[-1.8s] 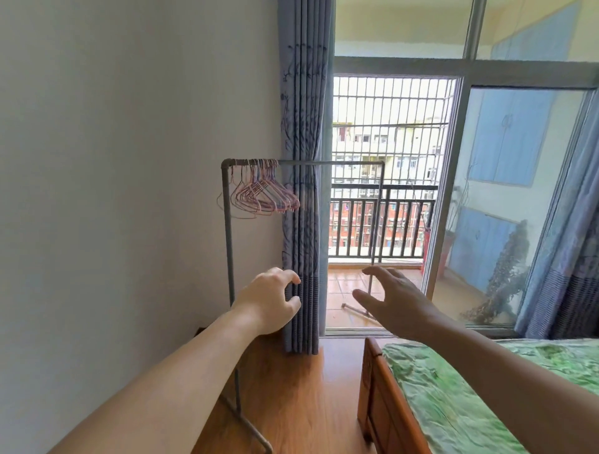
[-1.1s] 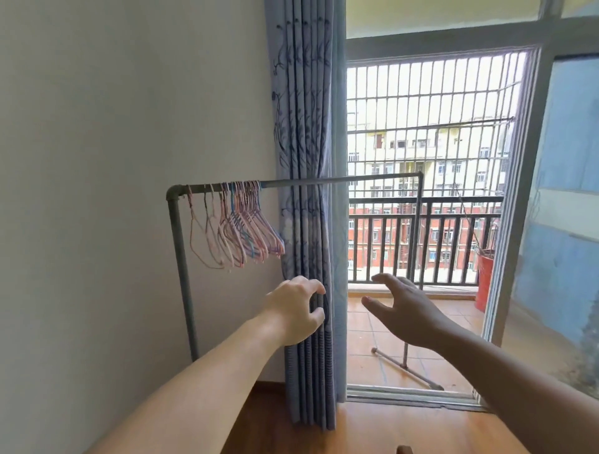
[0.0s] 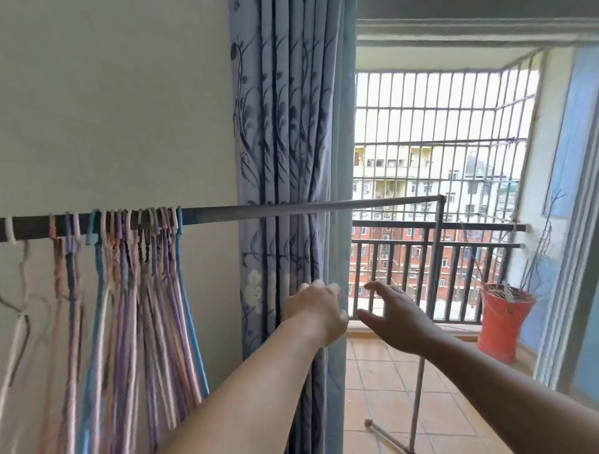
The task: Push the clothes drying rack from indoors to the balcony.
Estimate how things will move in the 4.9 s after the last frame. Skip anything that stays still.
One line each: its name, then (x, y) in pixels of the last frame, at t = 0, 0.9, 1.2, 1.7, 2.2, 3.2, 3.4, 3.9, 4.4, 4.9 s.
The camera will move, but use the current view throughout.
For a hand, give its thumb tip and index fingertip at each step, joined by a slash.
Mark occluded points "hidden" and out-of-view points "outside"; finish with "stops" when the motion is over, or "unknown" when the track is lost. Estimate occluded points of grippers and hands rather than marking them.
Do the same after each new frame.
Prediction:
gray metal clothes drying rack: (314, 208) (314, 208) (314, 208) (314, 208) (365, 206) (372, 198) (384, 200) (385, 202) (356, 207) (363, 203)
left hand: (345, 304)/(338, 291) (383, 251)/(381, 243) (385, 242)/(383, 234) (406, 219)/(403, 211) (383, 205)/(370, 201) (380, 195)/(379, 196) (387, 198)/(386, 198) (391, 200)/(391, 199) (374, 200)/(376, 202) (374, 199)/(376, 200)
right hand: (353, 311)/(363, 283) (385, 252)/(388, 237) (387, 239)/(389, 224) (407, 211)/(404, 199) (390, 206)/(386, 203) (393, 192)/(398, 198) (398, 196)/(404, 200) (399, 198)/(402, 201) (383, 198)/(391, 201) (384, 197)/(392, 201)

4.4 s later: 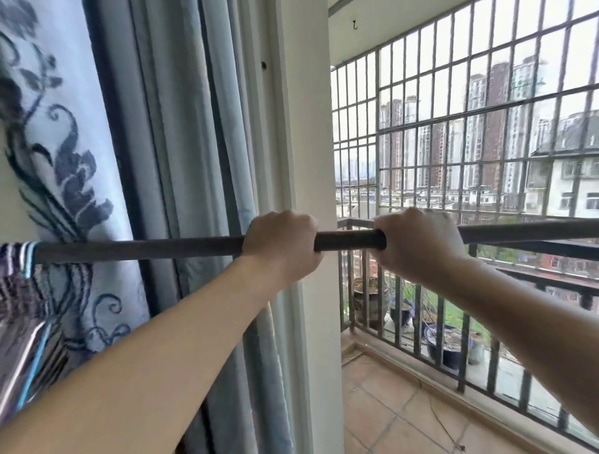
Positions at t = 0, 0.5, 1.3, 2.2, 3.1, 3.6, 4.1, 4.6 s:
gray metal clothes drying rack: (344, 241) (380, 233) (454, 217) (481, 204) (550, 194) outside outside outside
left hand: (320, 235)/(311, 243) (353, 229)/(353, 233) (453, 215)/(452, 217) (525, 204)/(525, 205) outside/(598, 194) outside outside outside
right hand: (369, 230)/(385, 243) (419, 223)/(437, 236) (508, 212)/(508, 219) (556, 203)/(562, 209) outside outside outside outside

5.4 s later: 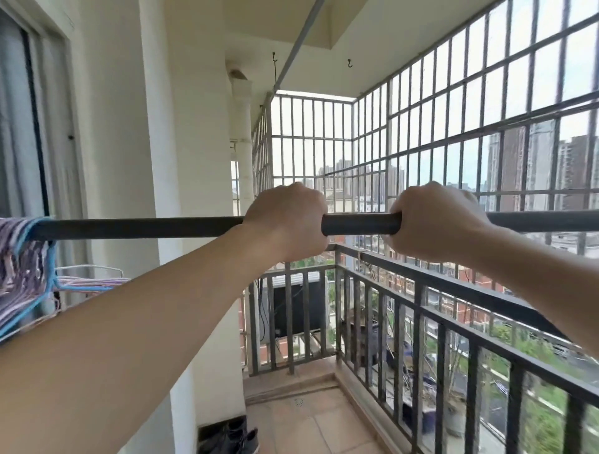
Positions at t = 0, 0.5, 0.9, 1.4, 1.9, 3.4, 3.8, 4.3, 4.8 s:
gray metal clothes drying rack: (356, 224) (402, 208) (381, 211) (318, 214) (357, 221) (497, 273) (430, 267) (326, 253) (298, 240)
left hand: (317, 229)/(315, 232) (360, 211)/(358, 211) (341, 215)/(340, 218) (283, 221)/(281, 229) (320, 228)/(318, 234) (465, 267)/(454, 275) (413, 273)/(413, 261) (299, 259)/(312, 236) (289, 238)/(297, 236)
right hand: (394, 230)/(398, 236) (450, 218)/(452, 226) (423, 217)/(427, 224) (358, 219)/(360, 224) (396, 229)/(407, 235) (515, 281)/(545, 289) (437, 281)/(460, 272) (348, 260)/(352, 257) (304, 239)/(313, 244)

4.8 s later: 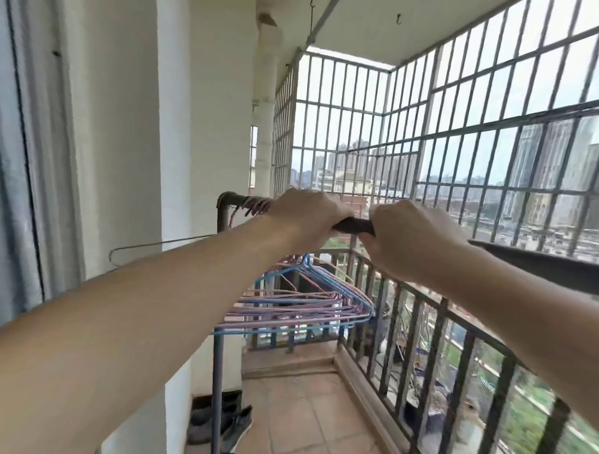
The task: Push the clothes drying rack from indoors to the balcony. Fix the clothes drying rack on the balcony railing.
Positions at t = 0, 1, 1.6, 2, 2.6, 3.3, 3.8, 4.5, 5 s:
gray metal clothes drying rack: (356, 226) (422, 222) (438, 222) (444, 226) (447, 228) outside stops
left hand: (339, 220)/(350, 218) (413, 219)/(417, 217) (419, 211)/(425, 213) (408, 221)/(418, 212) (403, 244)/(414, 204) (499, 319)/(537, 293) unknown
right hand: (367, 225)/(378, 233) (426, 219)/(434, 223) (426, 218)/(438, 218) (452, 256)/(461, 212) (442, 261)/(455, 210) (537, 351)/(587, 310) unknown

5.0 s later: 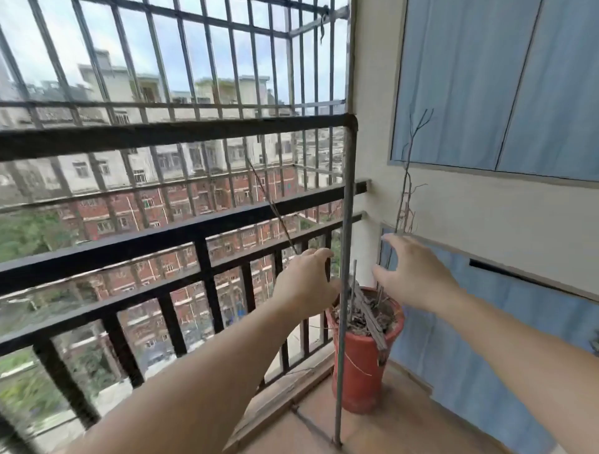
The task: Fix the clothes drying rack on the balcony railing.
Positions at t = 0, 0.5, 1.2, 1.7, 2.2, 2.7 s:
gray metal clothes drying rack: (159, 134) (159, 134) (347, 201) (337, 195) (350, 184) (232, 128)
left hand: (337, 274)/(333, 246) (345, 241)/(338, 229) (350, 242)/(345, 234) (340, 237)/(333, 229) (348, 240)/(341, 233) (299, 248)/(288, 239)
right hand: (373, 262)/(380, 232) (361, 228)/(364, 212) (344, 220)/(341, 213) (334, 216)/(331, 209) (345, 219)/(341, 214) (322, 230)/(313, 228)

